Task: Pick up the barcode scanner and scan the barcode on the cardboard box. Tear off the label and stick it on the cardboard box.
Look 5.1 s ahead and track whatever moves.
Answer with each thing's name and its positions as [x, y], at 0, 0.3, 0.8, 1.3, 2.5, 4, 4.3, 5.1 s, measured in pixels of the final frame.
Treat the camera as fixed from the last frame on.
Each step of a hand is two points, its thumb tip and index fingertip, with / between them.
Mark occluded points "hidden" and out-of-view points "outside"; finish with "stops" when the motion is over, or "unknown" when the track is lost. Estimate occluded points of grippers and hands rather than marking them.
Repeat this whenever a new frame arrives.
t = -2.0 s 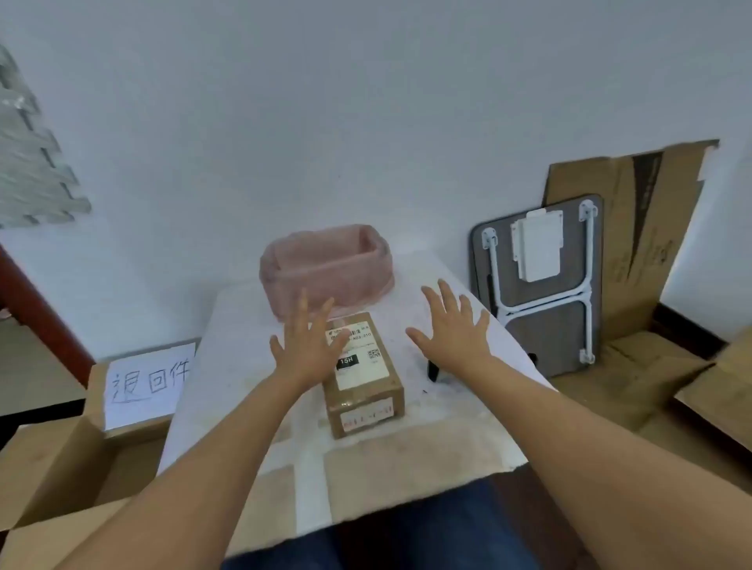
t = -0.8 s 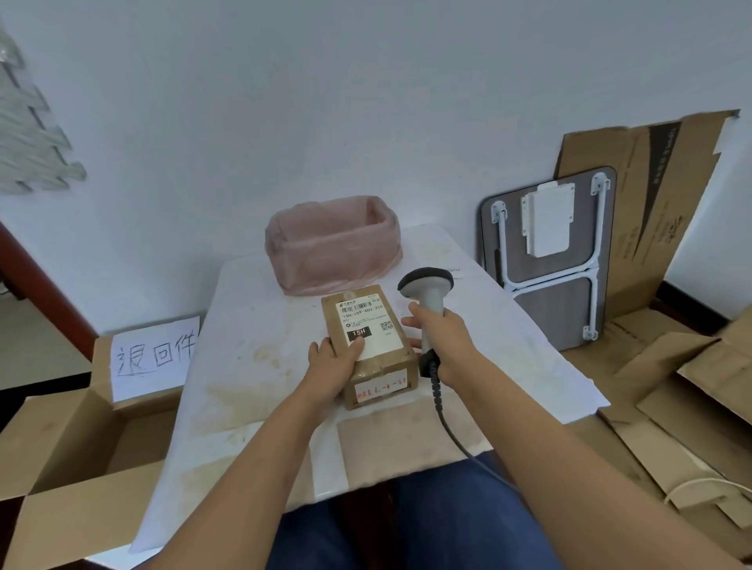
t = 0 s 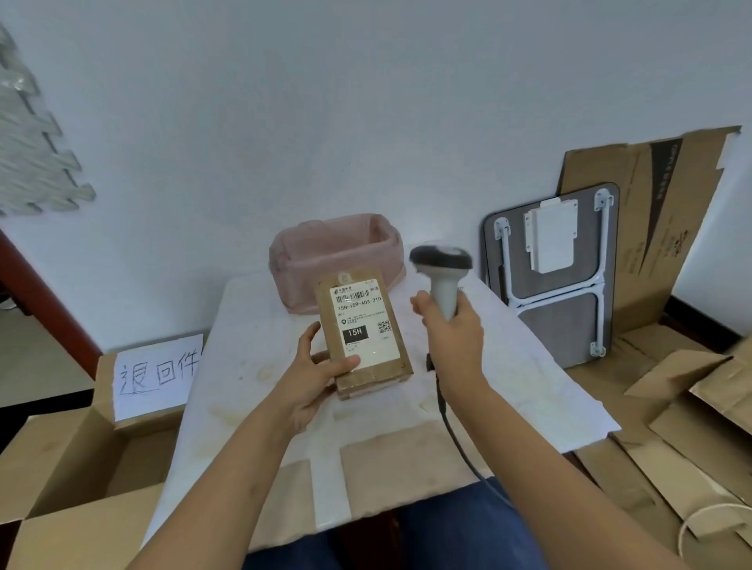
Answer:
small cardboard parcel with shipping label: [363, 331] [365, 315] [360, 315] [360, 310] [357, 310] [363, 313] [362, 312] [359, 364]
gray and black barcode scanner: [443, 288] [447, 263] [415, 355] [408, 351] [407, 347] [452, 351] [451, 352] [464, 356]
left hand: [359, 365]/[327, 324] [365, 351]/[328, 301] [364, 347]/[323, 307] [366, 348]/[326, 308] [364, 346]/[325, 311] [365, 348]/[327, 308] [366, 346]/[328, 308] [348, 357]/[317, 345]
right hand: [422, 291]/[424, 297] [415, 263]/[430, 255] [394, 367]/[402, 377] [383, 359]/[385, 380] [386, 358]/[394, 378] [444, 372]/[458, 346] [427, 376]/[462, 325] [437, 320]/[430, 306]

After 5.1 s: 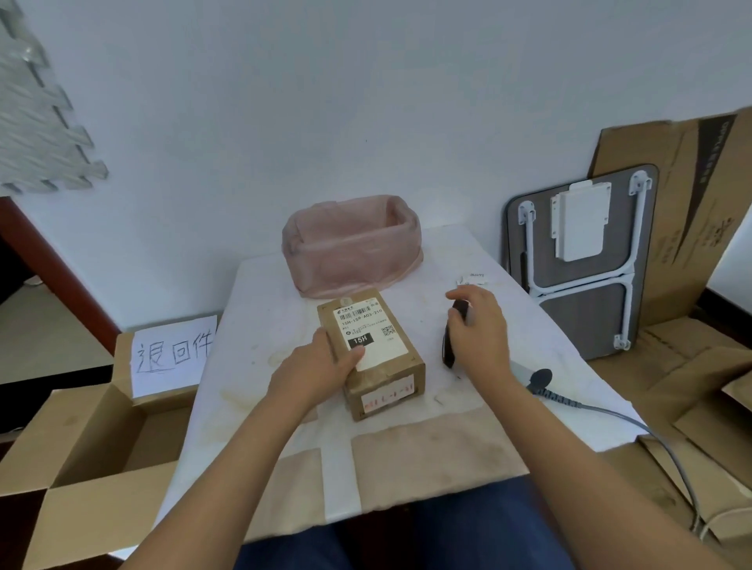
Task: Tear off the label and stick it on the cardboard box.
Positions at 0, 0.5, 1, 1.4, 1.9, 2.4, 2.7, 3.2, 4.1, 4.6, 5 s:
small white handwritten sticker: [468, 293] [468, 293] [469, 292] [471, 289] [484, 291] [428, 274] [389, 302] [357, 316] [377, 323] stops
left hand: [361, 346]/[330, 331] [367, 284]/[364, 266] [382, 277]/[381, 271] [389, 279]/[387, 270] [403, 278]/[402, 269] [405, 271]/[410, 269] [372, 293]/[379, 307] [342, 317]/[348, 324] [372, 329]/[377, 323] [374, 329]/[381, 326] [375, 334]/[382, 329]
right hand: [456, 310]/[449, 295] [487, 280]/[481, 274] [471, 289]/[474, 284] [476, 294]/[477, 288] [487, 293]/[488, 276] [432, 270]/[436, 238] [396, 293]/[390, 261] [375, 308]/[367, 315] [382, 328]/[377, 332] [381, 327]/[377, 335] [382, 332]/[381, 341]

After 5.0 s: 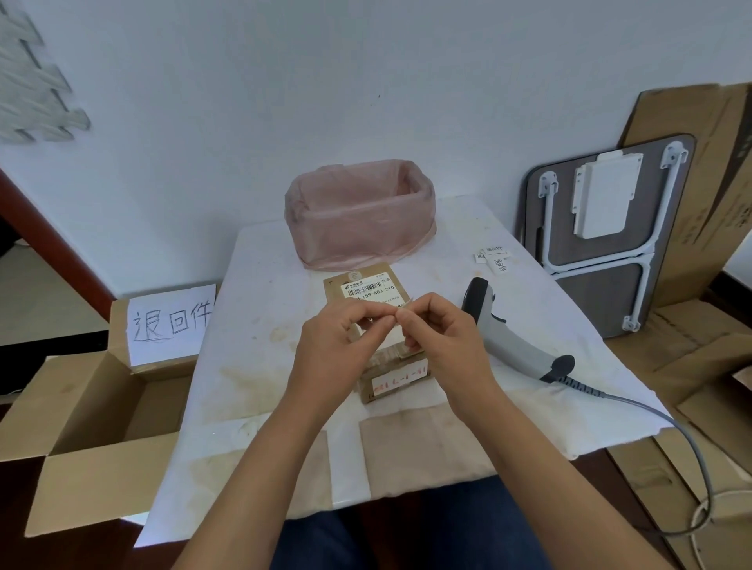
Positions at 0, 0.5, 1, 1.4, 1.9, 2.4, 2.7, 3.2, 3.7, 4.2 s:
small white handwritten sticker: [396, 311] [400, 312] [400, 315] [399, 317] [396, 311] [366, 294] [330, 282] [316, 249] [326, 246] [367, 274]
white sticker backing paper: hidden hidden hidden hidden [408, 323] [432, 303] [378, 207] [378, 193] hidden hidden
left hand: [391, 316]/[399, 311] [396, 316]/[404, 312] [396, 315]/[402, 315] [396, 312]/[402, 316] [385, 312]/[393, 311] [354, 300]/[362, 300] [325, 281]/[333, 285] [308, 252]/[315, 257] [317, 248]/[325, 250] [360, 280]/[365, 284]
right hand: [398, 313]/[397, 323] [408, 308]/[400, 318] [404, 318]/[401, 319] [402, 320]/[401, 320] [410, 317]/[417, 314] [435, 297]/[435, 290] [396, 216]/[388, 207] [387, 187]/[376, 191] [368, 177]/[358, 178] [375, 256]/[367, 265]

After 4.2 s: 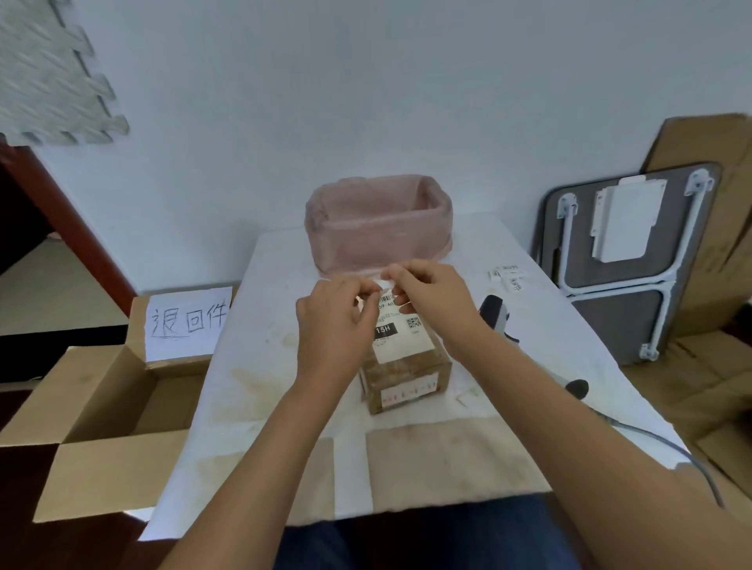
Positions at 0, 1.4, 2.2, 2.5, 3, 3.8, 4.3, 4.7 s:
small white handwritten sticker: [383, 286] [395, 309] [391, 312] stops
left hand: [376, 291]/[380, 296] [387, 302]/[384, 298] [380, 304]/[381, 298] [380, 305]/[381, 300] [383, 304]/[385, 303] [376, 301]/[394, 296] [363, 305]/[384, 302] [361, 313]/[380, 304]
right hand: [392, 269]/[383, 277] [408, 303]/[405, 286] [402, 312]/[401, 286] [401, 313]/[407, 291] [402, 310]/[397, 307] [405, 312]/[394, 301] stops

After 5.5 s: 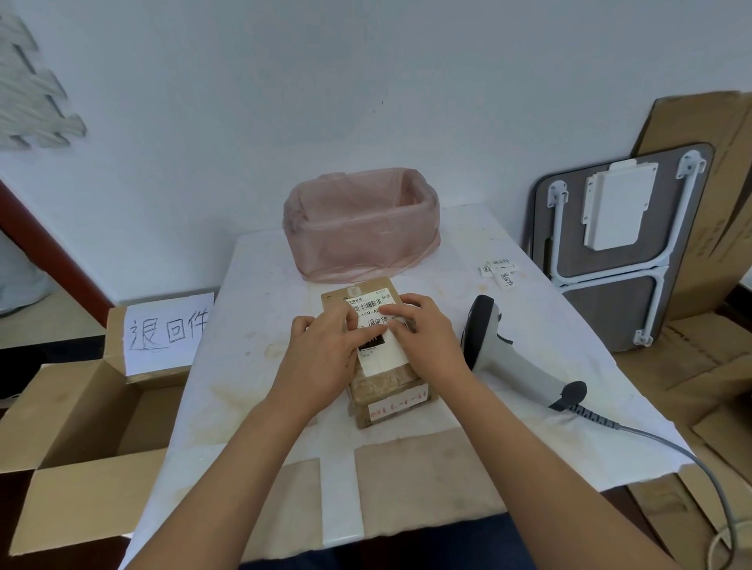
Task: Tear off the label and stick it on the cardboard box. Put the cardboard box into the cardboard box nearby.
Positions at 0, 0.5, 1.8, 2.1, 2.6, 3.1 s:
small cardboard parcel with shipping label: [381, 354] [379, 353] [305, 308] [138, 302] [158, 393] [193, 411]
left hand: [350, 338]/[379, 320] [340, 345]/[365, 328] [302, 331]/[247, 276] [151, 329]/[73, 283] [147, 391]/[136, 388] [165, 415]/[162, 407]
right hand: [392, 316]/[380, 305] [391, 318]/[396, 303] [373, 291]/[356, 289] [256, 292]/[246, 287] [185, 325]/[169, 335] [181, 322]/[163, 322]

